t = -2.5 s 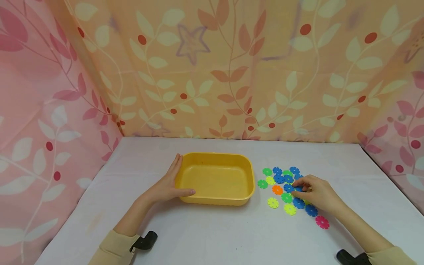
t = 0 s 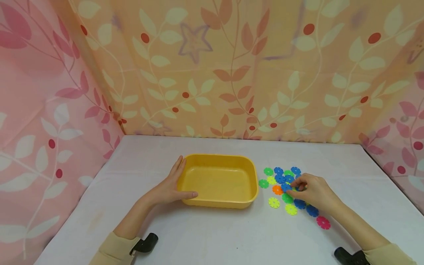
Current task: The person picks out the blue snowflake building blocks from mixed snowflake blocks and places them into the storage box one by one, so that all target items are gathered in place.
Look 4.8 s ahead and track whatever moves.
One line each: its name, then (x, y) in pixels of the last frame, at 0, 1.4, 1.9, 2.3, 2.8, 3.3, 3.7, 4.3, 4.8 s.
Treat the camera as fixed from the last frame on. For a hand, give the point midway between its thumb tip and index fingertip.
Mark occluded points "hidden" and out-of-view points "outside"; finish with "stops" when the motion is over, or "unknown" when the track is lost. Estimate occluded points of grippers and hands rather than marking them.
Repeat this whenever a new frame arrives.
blue snowflake block: (286, 188) (237, 169) (210, 171) (203, 179) (204, 180) (203, 180) (202, 180) (203, 180) (205, 177)
right hand: (290, 191) (241, 172) (213, 173) (205, 181) (205, 183) (206, 181) (206, 181) (206, 180) (208, 176)

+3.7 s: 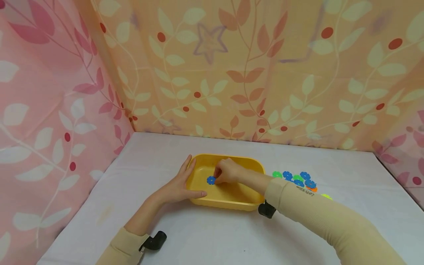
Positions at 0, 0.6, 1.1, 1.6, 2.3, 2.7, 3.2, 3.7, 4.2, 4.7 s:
blue snowflake block: (211, 180) (211, 180) (214, 178) (208, 175) (203, 176) stops
right hand: (214, 181) (214, 181) (216, 176) (211, 175) (206, 175) (208, 177) (206, 177) (206, 175) (226, 172) (287, 180)

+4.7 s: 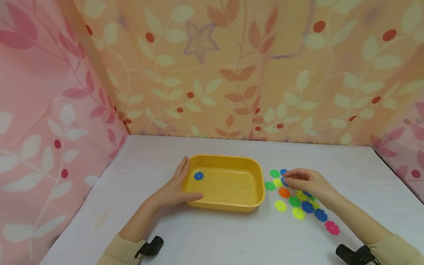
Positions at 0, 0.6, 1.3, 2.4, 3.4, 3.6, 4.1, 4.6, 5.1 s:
blue snowflake block: (285, 180) (286, 180) (284, 181) (249, 168) (210, 178) stops
right hand: (284, 179) (290, 184) (288, 185) (254, 172) (214, 179) (212, 179) (211, 179) (211, 177) (216, 171)

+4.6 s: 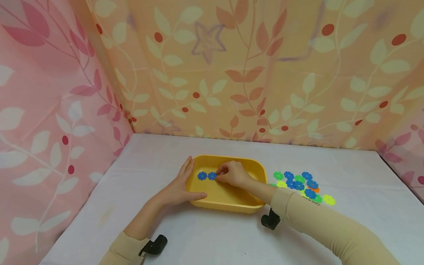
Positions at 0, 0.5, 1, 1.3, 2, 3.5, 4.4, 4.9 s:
blue snowflake block: (299, 185) (299, 185) (299, 185) (299, 185) (299, 185) (298, 184) (293, 178) (269, 169)
right hand: (215, 178) (220, 171) (268, 163) (292, 168) (304, 184) (304, 188) (297, 182) (273, 172)

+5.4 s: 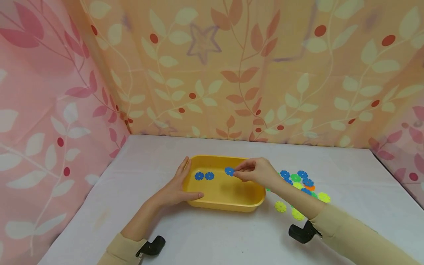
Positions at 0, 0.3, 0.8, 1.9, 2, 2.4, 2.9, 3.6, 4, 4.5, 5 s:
blue snowflake block: (230, 172) (220, 174) stops
right hand: (234, 174) (223, 177) (222, 181) (221, 180) (221, 180) (222, 179) (230, 176) (280, 174) (300, 175) (313, 181) (313, 184)

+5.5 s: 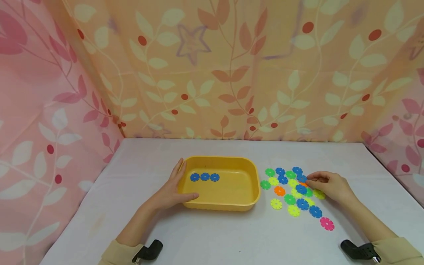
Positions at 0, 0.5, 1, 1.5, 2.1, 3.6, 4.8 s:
blue snowflake block: (302, 178) (301, 177) (282, 172) (253, 168) (225, 170) (225, 178) (225, 178)
right hand: (307, 182) (307, 181) (287, 172) (257, 169) (229, 171) (228, 180) (258, 168)

